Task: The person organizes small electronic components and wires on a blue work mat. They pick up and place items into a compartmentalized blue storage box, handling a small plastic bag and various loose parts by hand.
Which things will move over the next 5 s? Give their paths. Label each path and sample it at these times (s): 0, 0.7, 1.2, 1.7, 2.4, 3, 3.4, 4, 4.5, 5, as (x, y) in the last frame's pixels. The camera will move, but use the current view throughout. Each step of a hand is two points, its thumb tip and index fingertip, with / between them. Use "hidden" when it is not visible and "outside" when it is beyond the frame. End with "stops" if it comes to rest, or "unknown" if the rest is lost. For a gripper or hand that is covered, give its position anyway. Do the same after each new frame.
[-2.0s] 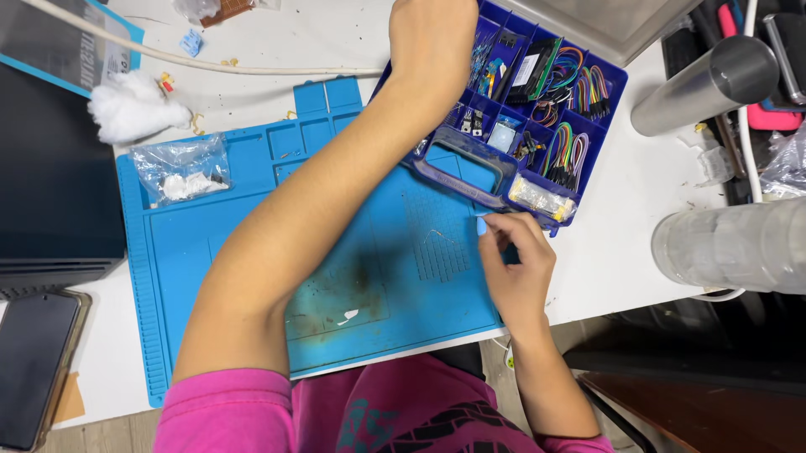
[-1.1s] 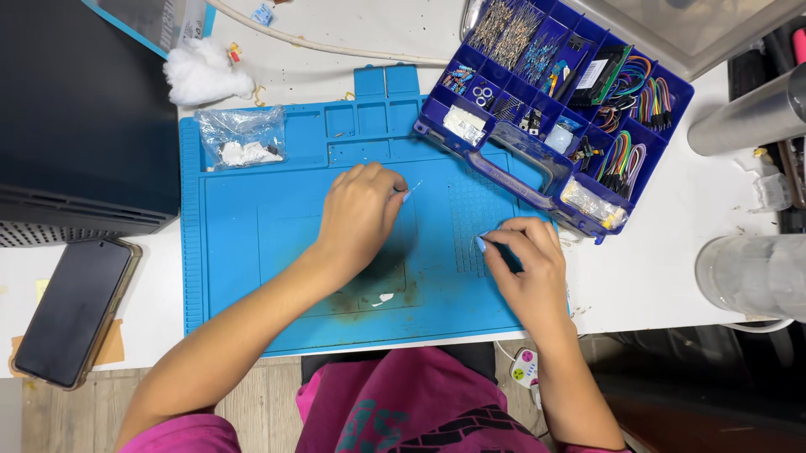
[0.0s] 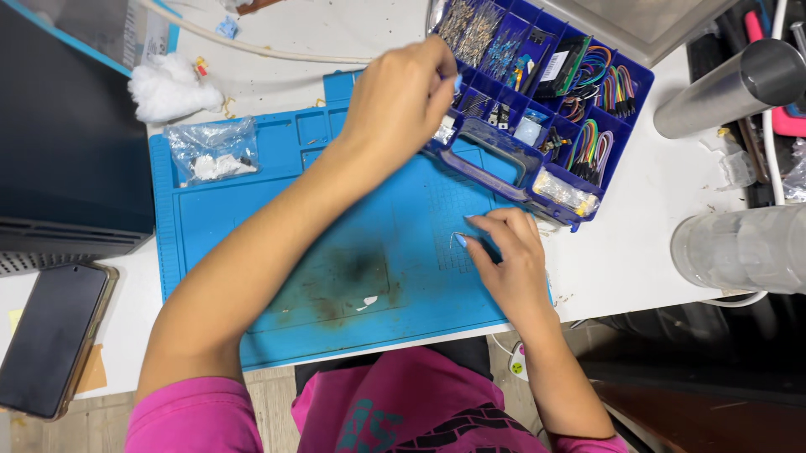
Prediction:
small resistor with thin wire leads: (453, 240) (453, 240) (453, 240) (470, 242) (462, 238) (452, 233) (446, 230) hidden hidden hidden
left hand: (444, 81)/(445, 75) (462, 20)/(468, 7) unknown
right hand: (465, 237)/(470, 221) (467, 244)/(467, 221) (477, 259)/(474, 244) (481, 241)/(478, 237) (460, 267)/(464, 236) (442, 251)/(440, 255) (464, 231)/(452, 226) (455, 244)/(447, 229) (457, 251)/(448, 232) (460, 246)/(454, 236)

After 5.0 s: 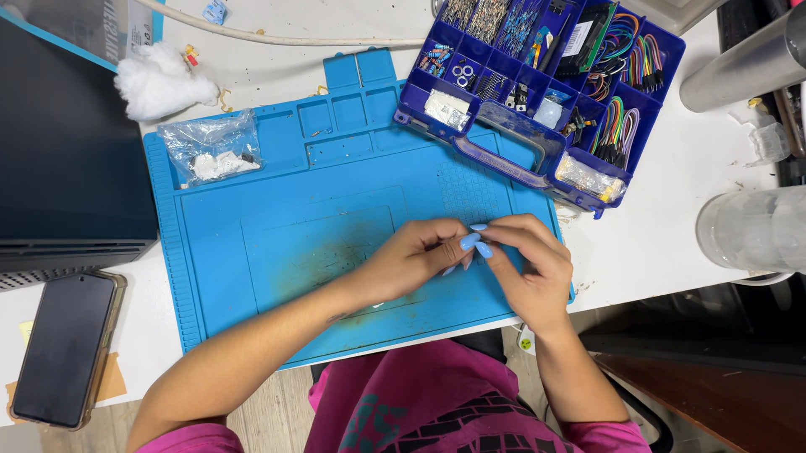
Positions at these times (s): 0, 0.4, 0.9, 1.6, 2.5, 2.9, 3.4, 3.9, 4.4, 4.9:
small clear plastic bag of white parts: (212, 150) (212, 150) (212, 150) (212, 150) (212, 150) (212, 150) (212, 150) (229, 150) (242, 148) (234, 150)
left hand: (473, 239)/(471, 266) (474, 243)/(473, 268) (474, 244)/(471, 260) (477, 259)/(471, 263) (473, 137)/(463, 150) outside outside (263, 179)/(249, 169) (234, 164)/(194, 119) (230, 172)/(214, 171)
right hand: (484, 242)/(478, 232) (485, 241)/(483, 233) (489, 229)/(483, 235) (493, 233)/(487, 253) (570, 213)/(563, 233) (582, 234)/(573, 238) (570, 249)/(563, 260) (560, 249)/(553, 277) (536, 241)/(531, 262) (534, 240)/(529, 260)

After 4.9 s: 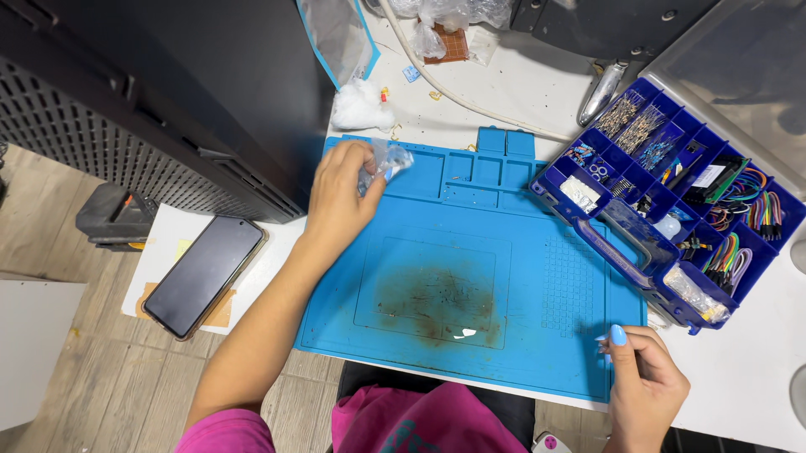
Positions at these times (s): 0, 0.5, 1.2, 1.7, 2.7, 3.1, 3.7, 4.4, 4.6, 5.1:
small clear plastic bag of white parts: (384, 165) (525, 310) (524, 290) (512, 306) (580, 191) (578, 194) (582, 192) stops
left hand: (380, 179)/(371, 174) (510, 317)/(519, 293) (512, 299)/(525, 267) (504, 307)/(505, 302) (564, 172)/(573, 164) (561, 175)/(572, 177) (562, 175)/(568, 178) (542, 187)/(550, 195) (538, 188)/(550, 196) (540, 187)/(546, 191)
right hand: (616, 330)/(605, 347) (536, 325)/(563, 303) (538, 314)/(553, 284) (524, 320)/(533, 305) (614, 207)/(609, 202) (606, 211)/(608, 201) (588, 216)/(595, 207) (584, 216)/(592, 207) (575, 219)/(587, 208) (586, 220)/(593, 208)

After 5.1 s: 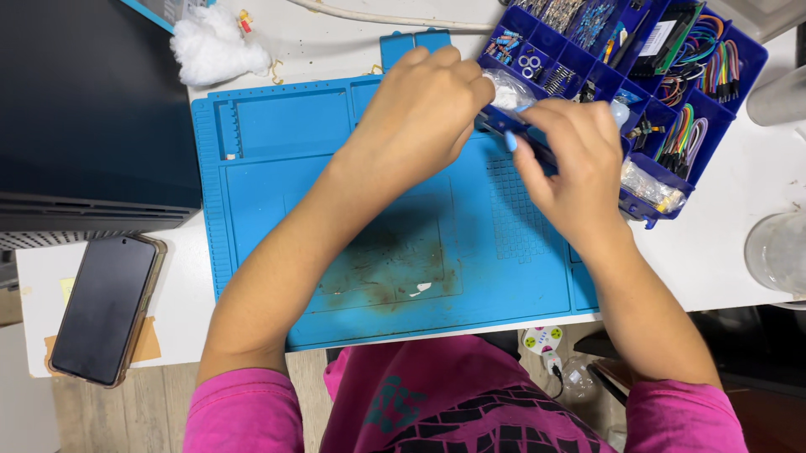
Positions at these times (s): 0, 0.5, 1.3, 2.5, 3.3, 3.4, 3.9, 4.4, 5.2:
left hand: (463, 103)/(472, 106) (412, 122)/(419, 127) (378, 211)/(380, 192) (357, 215)/(357, 192) (363, 201)/(360, 196) (361, 204)/(360, 195) (365, 207)/(363, 196) (357, 209)/(354, 196) (346, 195)/(343, 198)
right hand: (520, 134)/(526, 116) (510, 163)/(506, 161) (443, 214)/(439, 214) stops

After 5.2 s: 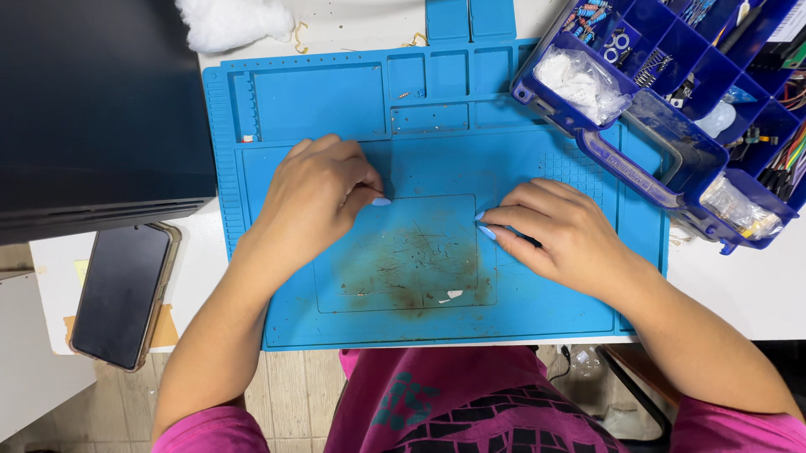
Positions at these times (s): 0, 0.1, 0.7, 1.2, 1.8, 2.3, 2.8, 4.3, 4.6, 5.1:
small resistor with thin wire leads: (360, 293) (360, 293) (360, 293) (360, 293) (360, 293) (367, 302) (380, 300) (503, 235) (516, 244) hidden
left hand: (376, 190)/(373, 194) (375, 190)/(372, 193) (378, 197)/(375, 197) (370, 187)/(374, 196) (384, 263)/(374, 247) (369, 301)/(358, 291) (377, 296)/(367, 294) (498, 233)/(500, 245) (495, 251)/(495, 262) outside
right hand: (490, 221)/(484, 222) (490, 222)/(484, 222) (488, 221)/(484, 221) (497, 229)/(487, 220) (497, 228)/(488, 220) (496, 229)/(487, 218) (494, 224)/(488, 222) (518, 230)/(515, 217) (544, 209)/(540, 207) (510, 216)/(506, 220)

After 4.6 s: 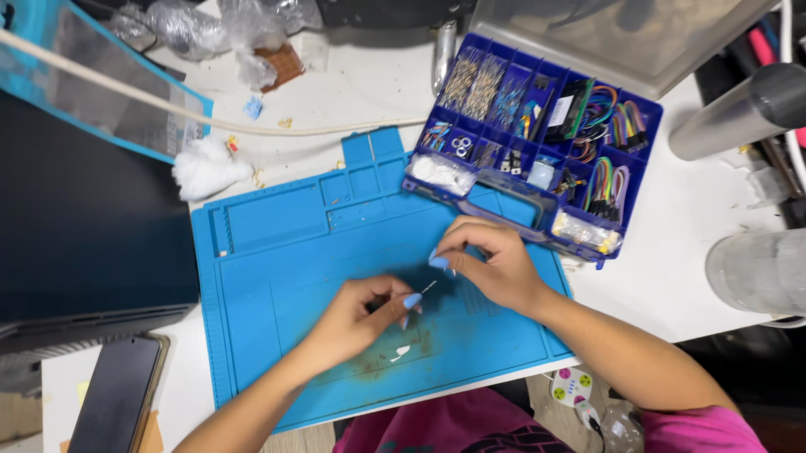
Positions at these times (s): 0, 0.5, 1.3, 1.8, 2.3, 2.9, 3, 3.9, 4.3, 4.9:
left hand: (411, 296)/(415, 306) (453, 88)/(436, 99) (309, 210)/(302, 203) (319, 282)/(311, 262) (331, 268)/(314, 261) (333, 248)/(327, 244) (333, 239)/(329, 231) (350, 213)/(345, 206) (353, 211)/(344, 205) (368, 189)/(365, 183)
right hand: (431, 255)/(430, 255) (419, 268)/(417, 272) (418, 270)/(416, 270) (417, 267)/(414, 270) (417, 269)/(416, 270) (419, 270)/(414, 272) (419, 270)/(415, 272) (432, 258)/(426, 254) (435, 257)/(428, 254) (429, 254)/(422, 255)

